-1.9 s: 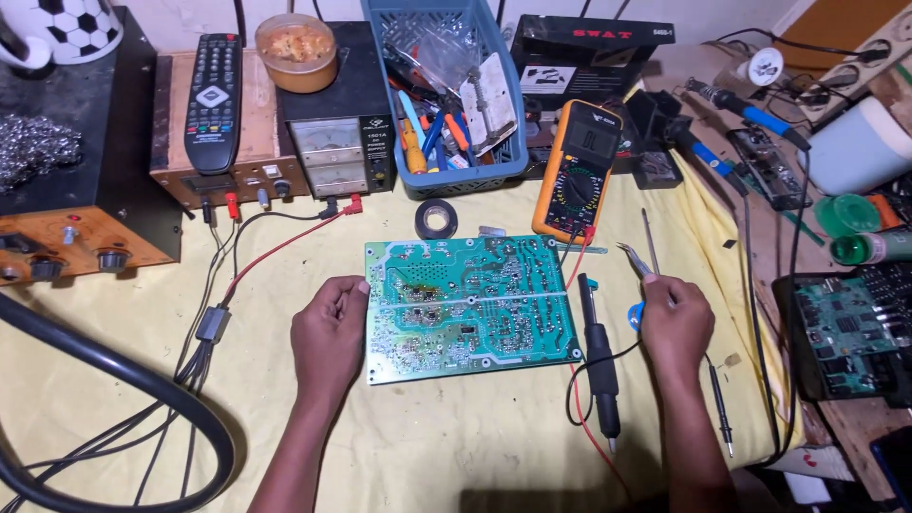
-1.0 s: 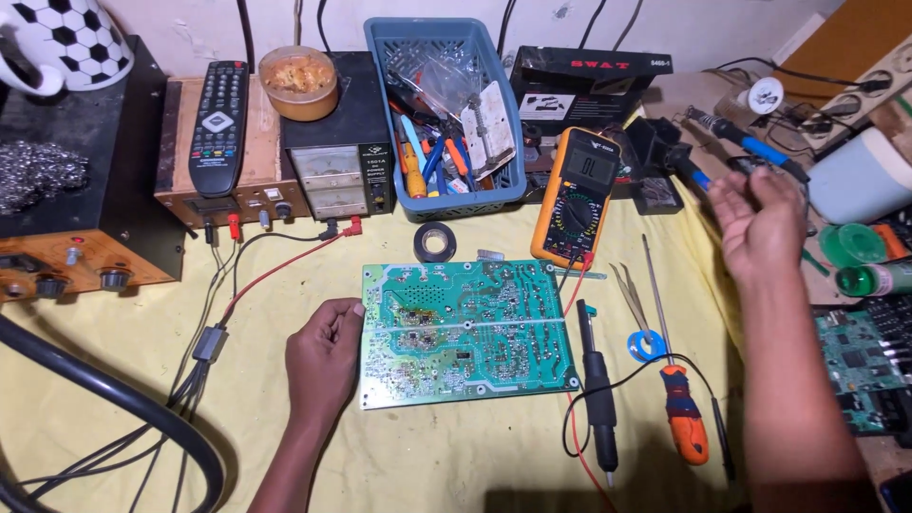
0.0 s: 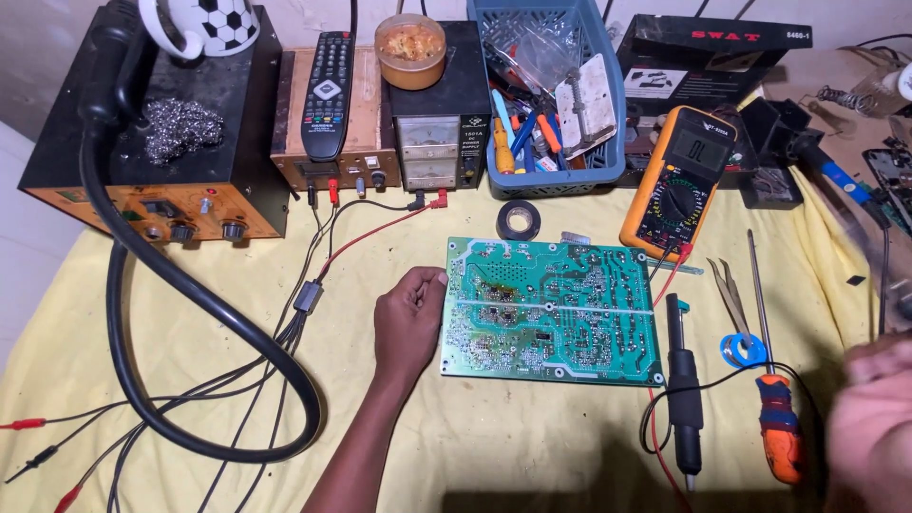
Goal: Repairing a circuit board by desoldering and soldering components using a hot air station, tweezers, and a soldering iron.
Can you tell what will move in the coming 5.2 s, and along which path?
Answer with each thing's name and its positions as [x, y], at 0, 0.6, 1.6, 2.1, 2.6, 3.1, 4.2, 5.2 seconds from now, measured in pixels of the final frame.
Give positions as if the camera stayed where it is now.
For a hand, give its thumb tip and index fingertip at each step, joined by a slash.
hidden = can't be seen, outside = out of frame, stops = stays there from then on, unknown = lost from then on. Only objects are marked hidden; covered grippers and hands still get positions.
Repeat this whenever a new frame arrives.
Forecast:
blue-handled soldering iron: [786, 230] [615, 395] [602, 374] stops
right hand: outside [602, 384]/[592, 378] [591, 361]/[582, 363] stops

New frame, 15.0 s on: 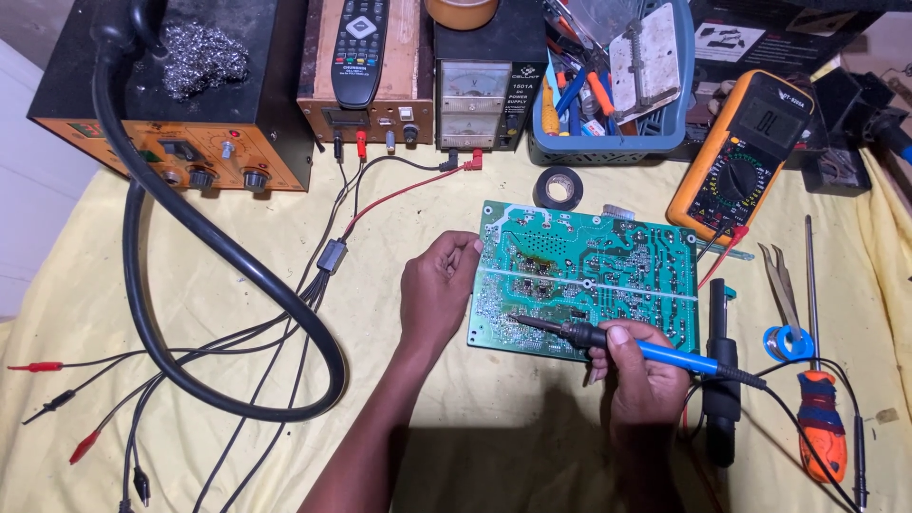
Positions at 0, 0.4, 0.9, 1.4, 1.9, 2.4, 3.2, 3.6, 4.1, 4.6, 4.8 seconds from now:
blue-handled soldering iron: [630, 345] [628, 345] [629, 346] [643, 347] stops
right hand: [618, 331]/[605, 329] [616, 331]/[602, 327] [615, 332]/[602, 328] [632, 332]/[620, 335] [632, 331]/[621, 333] [633, 331]/[622, 334] [631, 329]/[619, 333] [630, 330]/[619, 334] [639, 335]/[626, 339] stops

